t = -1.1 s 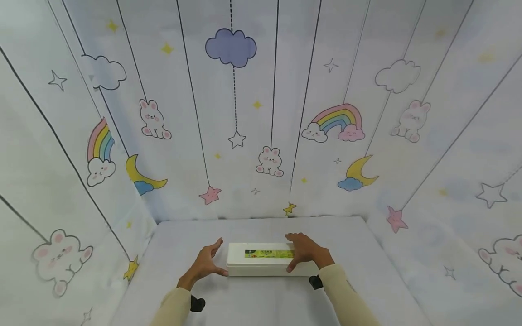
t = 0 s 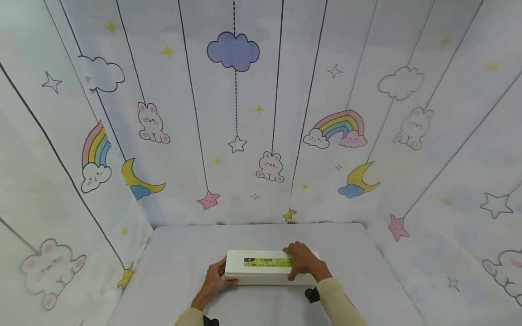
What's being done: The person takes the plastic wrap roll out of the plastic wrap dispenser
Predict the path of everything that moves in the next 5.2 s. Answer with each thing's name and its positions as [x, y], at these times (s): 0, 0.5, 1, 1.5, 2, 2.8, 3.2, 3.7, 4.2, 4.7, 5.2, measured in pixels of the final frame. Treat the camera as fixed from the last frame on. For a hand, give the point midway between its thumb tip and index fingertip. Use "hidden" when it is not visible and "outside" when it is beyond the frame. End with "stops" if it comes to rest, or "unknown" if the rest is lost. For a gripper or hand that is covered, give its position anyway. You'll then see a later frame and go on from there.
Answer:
white dispenser lid with green label: [272, 263] [271, 262] [271, 261] [274, 255] [279, 252] [288, 248] [292, 247] [296, 247] [299, 245] [303, 245] [308, 247]
right hand: [287, 266] [286, 264] [288, 264] [291, 262] [294, 263] [301, 260] [303, 260] [307, 259] [309, 259] [312, 259] [316, 260]

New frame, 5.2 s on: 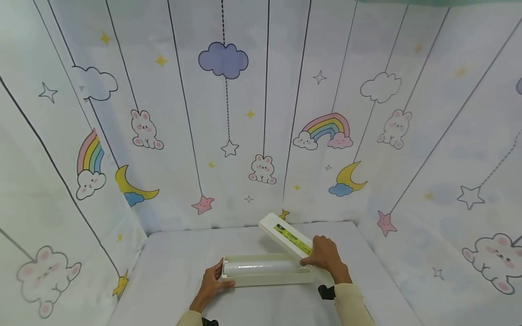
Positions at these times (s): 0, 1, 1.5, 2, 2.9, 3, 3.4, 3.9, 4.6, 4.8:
white dispenser lid with green label: [301, 244] [309, 247] [310, 248] [313, 248] [316, 249] [317, 250] [318, 251] [322, 253] [327, 254] [328, 254]
right hand: [309, 257] [316, 261] [318, 261] [320, 263] [322, 263] [323, 262] [324, 265] [328, 267] [331, 268] [332, 268]

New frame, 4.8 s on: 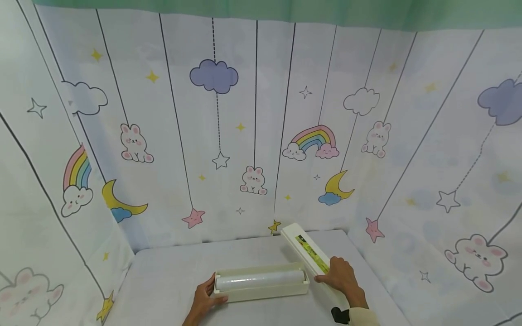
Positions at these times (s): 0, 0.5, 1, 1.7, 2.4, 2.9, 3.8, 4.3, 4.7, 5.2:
white dispenser lid with green label: [320, 262] [323, 264] [326, 267] [332, 272] [334, 277] [335, 282] [333, 289] stops
right hand: [324, 276] [327, 279] [333, 282] [338, 288] [341, 294] [343, 300] [341, 309] [340, 310] stops

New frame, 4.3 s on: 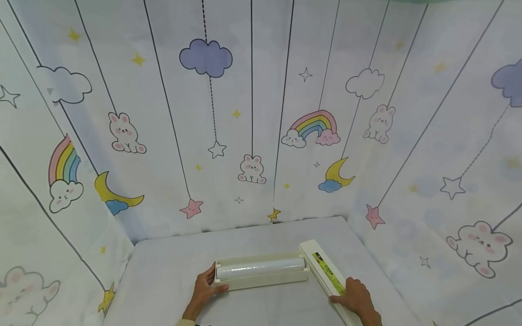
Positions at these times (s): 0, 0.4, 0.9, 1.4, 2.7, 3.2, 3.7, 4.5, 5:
white dispenser lid with green label: [333, 279] [332, 279] [330, 279] [329, 280] [321, 272] stops
right hand: [340, 298] [338, 299] [338, 300] [337, 301] [335, 258] [312, 233] [293, 257] [287, 264] [285, 265]

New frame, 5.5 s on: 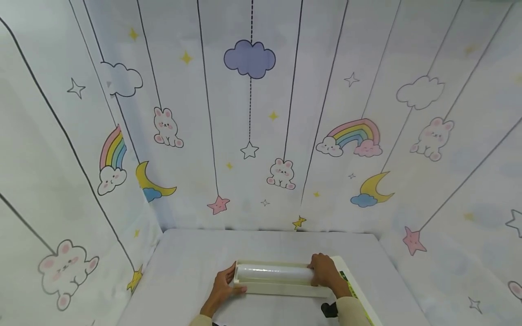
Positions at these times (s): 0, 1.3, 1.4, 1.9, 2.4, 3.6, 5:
plastic wrap roll: [282, 273] [285, 264] [285, 263] [286, 259] [286, 253] [283, 244] [282, 241]
right hand: [312, 275] [316, 268] [316, 267] [316, 264] [316, 256] [314, 248] [311, 245]

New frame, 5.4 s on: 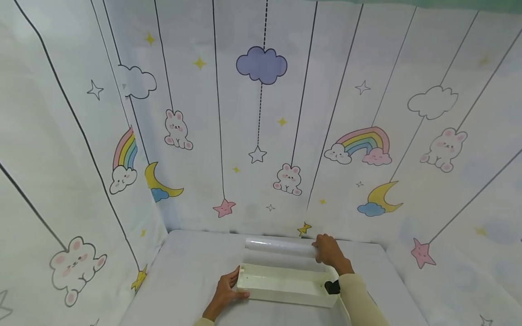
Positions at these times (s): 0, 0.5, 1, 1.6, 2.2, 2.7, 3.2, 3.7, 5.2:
plastic wrap roll: [287, 247] [288, 247] [285, 248] [286, 250] [285, 252] [284, 253] [282, 254] stops

